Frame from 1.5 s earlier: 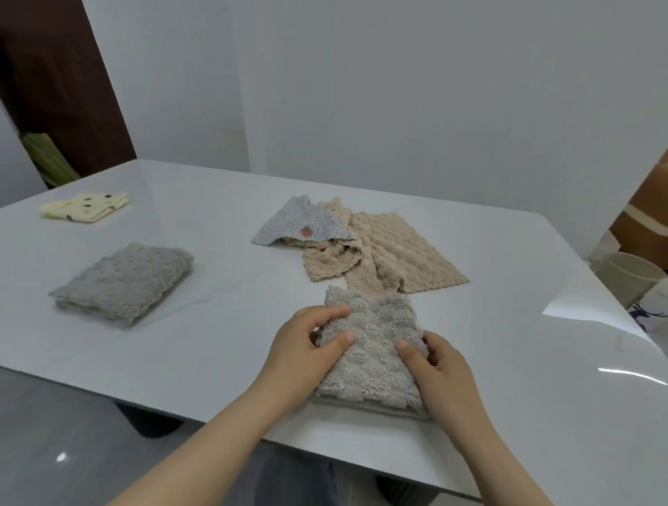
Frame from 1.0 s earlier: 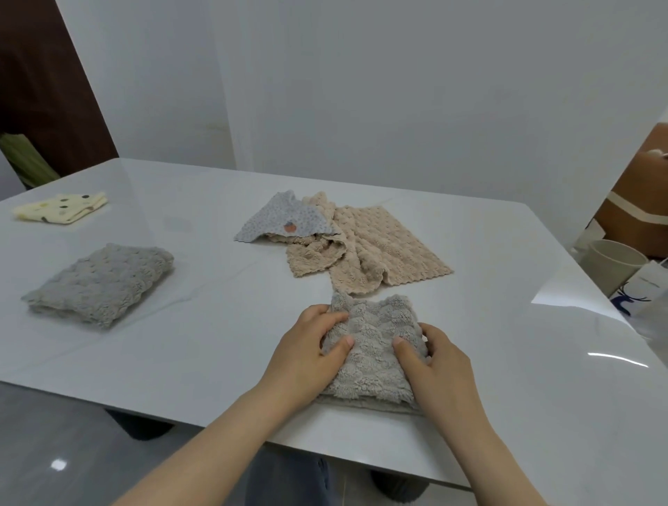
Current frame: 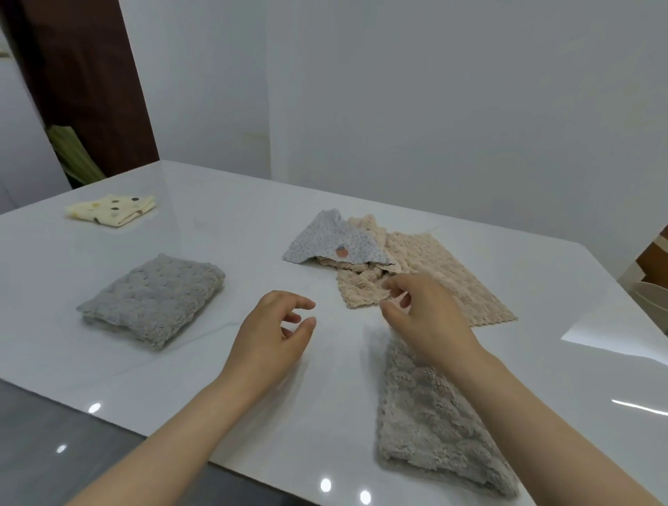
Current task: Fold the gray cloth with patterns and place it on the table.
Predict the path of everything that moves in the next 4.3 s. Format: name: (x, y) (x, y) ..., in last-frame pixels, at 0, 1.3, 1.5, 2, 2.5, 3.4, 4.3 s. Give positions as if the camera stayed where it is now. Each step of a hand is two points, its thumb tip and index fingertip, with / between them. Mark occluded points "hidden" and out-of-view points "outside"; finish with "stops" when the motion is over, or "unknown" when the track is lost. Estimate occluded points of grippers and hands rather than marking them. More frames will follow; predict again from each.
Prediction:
gray dotted cloth: (334, 240) (318, 242) (305, 266) (224, 343) (127, 376) (145, 329) (208, 293)
left hand: (311, 315)/(317, 304) (275, 239)/(277, 240) (265, 229)/(265, 228) (234, 226)/(244, 216) (169, 188)/(177, 186) (110, 104)/(117, 104) (97, 150)/(116, 165)
right hand: (385, 295)/(381, 278) (354, 251)/(347, 241) (328, 284)/(321, 289) (296, 291)/(288, 273) (220, 270)/(215, 279) (254, 293)/(276, 307) (320, 205)/(302, 205)

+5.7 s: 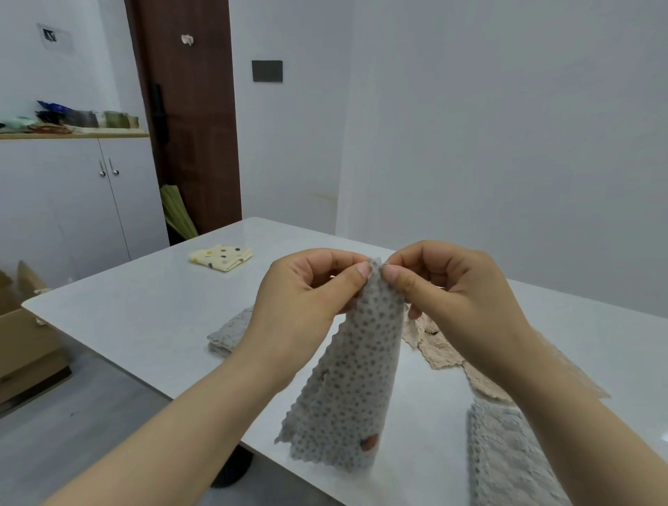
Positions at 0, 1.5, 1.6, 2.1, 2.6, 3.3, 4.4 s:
gray dotted cloth: (355, 376) (346, 341) (347, 342) (337, 337) (361, 375) (381, 354) (389, 341)
left hand: (364, 267)/(375, 266) (319, 244)/(324, 253) (315, 243)/(323, 253) (341, 245)/(349, 254) (355, 307)/(344, 298) (340, 356)/(346, 367) (298, 390)/(300, 390)
right hand: (387, 270)/(383, 280) (410, 272)/(405, 279) (412, 269)/(408, 278) (369, 268)/(362, 261) (368, 272)/(369, 280) (402, 245)/(400, 258) (450, 241)/(445, 252)

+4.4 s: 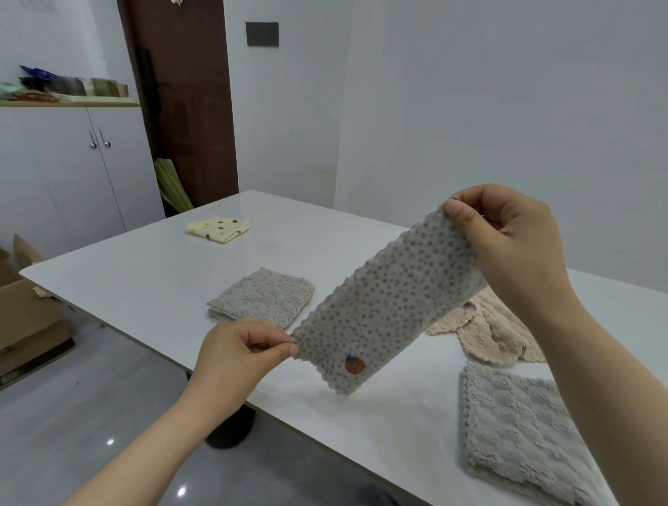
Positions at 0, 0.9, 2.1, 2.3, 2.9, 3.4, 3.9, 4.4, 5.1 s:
gray dotted cloth: (386, 300) (365, 310) (350, 353) (348, 371) (347, 394) (354, 397) (339, 384) (356, 376) (446, 370)
left hand: (297, 349)/(299, 348) (250, 281)/(263, 286) (317, 290)/(326, 295) (341, 307)/(350, 310) (341, 340)/(359, 335) (347, 343)/(363, 339) (325, 337)/(334, 323) (314, 318)/(323, 320) (399, 310)/(406, 313)
right hand: (450, 200)/(444, 211) (465, 248)/(461, 261) (391, 308)/(387, 297) (374, 321)/(367, 315) (364, 339)/(362, 337) (360, 335)/(364, 343) (381, 370)/(386, 371) (403, 348)/(417, 344) (489, 345)/(472, 350)

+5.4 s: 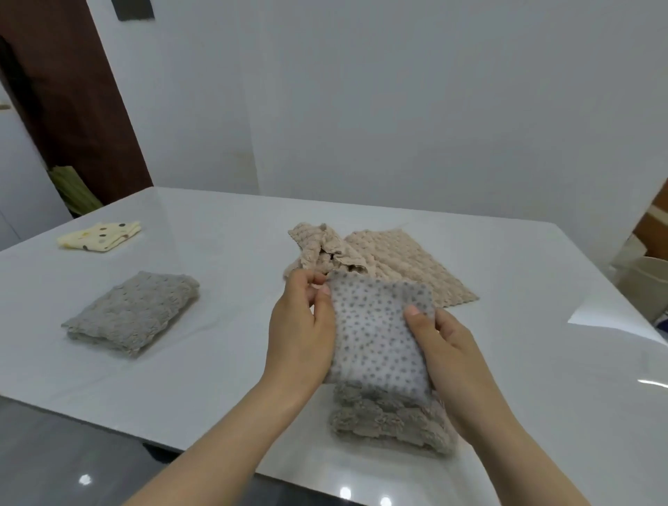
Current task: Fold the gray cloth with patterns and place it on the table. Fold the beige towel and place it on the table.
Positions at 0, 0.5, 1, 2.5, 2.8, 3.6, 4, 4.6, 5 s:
gray dotted cloth: (378, 336) (505, 315) (550, 308) (555, 314) stops
beige textured towel: (326, 251) (326, 251) (326, 251) (326, 251) (326, 251) (326, 251) (325, 258) (291, 272) (284, 278)
left hand: (324, 281)/(330, 278) (482, 306)/(475, 281) (537, 319)/(519, 282) (518, 308)/(513, 294) (426, 297)/(428, 287) (291, 295)/(295, 284) (303, 282)/(309, 266) (256, 278)/(250, 280) (250, 300)/(216, 311)
right hand: (407, 304)/(394, 307) (536, 301)/(529, 306) (584, 302)/(587, 295) (568, 311)/(565, 300) (474, 303)/(467, 292) (321, 292)/(327, 285) (333, 294)/(339, 299) (307, 241)/(311, 252) (288, 213)/(291, 226)

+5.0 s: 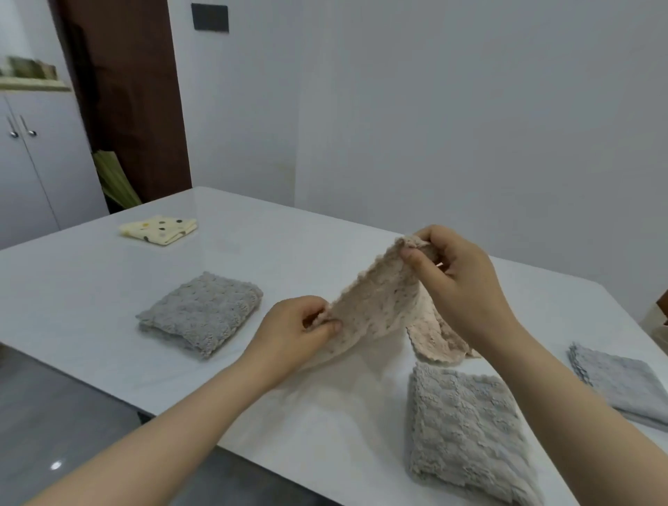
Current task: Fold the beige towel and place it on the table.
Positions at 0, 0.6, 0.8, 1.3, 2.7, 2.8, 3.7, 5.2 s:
beige textured towel: (371, 306) (346, 286) (342, 273) (355, 338) (344, 347) (343, 349) (335, 389) (326, 382)
left hand: (337, 323)/(311, 330) (276, 222)/(253, 255) (262, 181)/(249, 207) (231, 214)/(228, 216) (282, 248)/(285, 244) (292, 250)/(295, 245) (325, 282)/(325, 269) (301, 262)/(308, 264)
right hand: (406, 248)/(407, 261) (482, 174)/(475, 190) (480, 163)/(487, 176) (457, 210)/(456, 240) (430, 269)/(413, 245) (419, 267)/(400, 248) (342, 279)/(351, 285) (312, 268)/(324, 282)

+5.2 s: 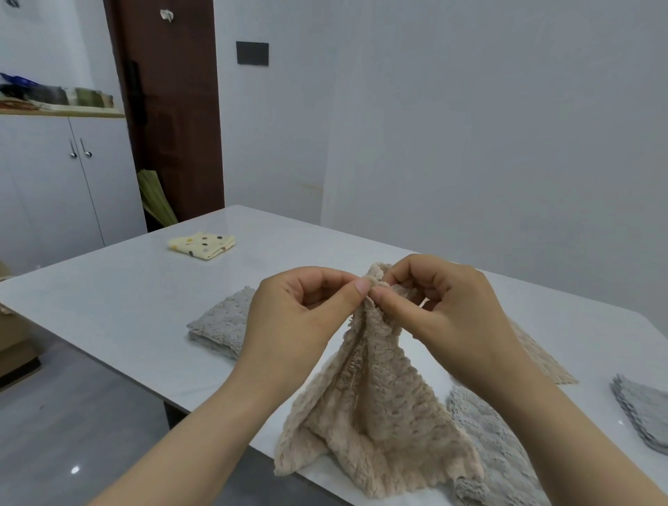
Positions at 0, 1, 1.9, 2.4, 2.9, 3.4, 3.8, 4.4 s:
beige textured towel: (376, 396) (344, 338) (328, 316) (341, 344) (365, 352) (386, 345) (402, 334) (395, 336)
left hand: (361, 282)/(367, 284) (293, 221)/(299, 228) (304, 188)/(308, 194) (358, 214)/(357, 222) (363, 283)/(363, 284) (362, 325)/(348, 326) (338, 364)/(298, 391) (287, 344)/(281, 362)
right hand: (372, 289)/(383, 301) (416, 252)/(414, 244) (423, 261)/(426, 250) (377, 247)/(373, 249) (377, 248)/(378, 256) (400, 237)/(399, 249) (419, 232)/(420, 244) (467, 244)/(464, 256)

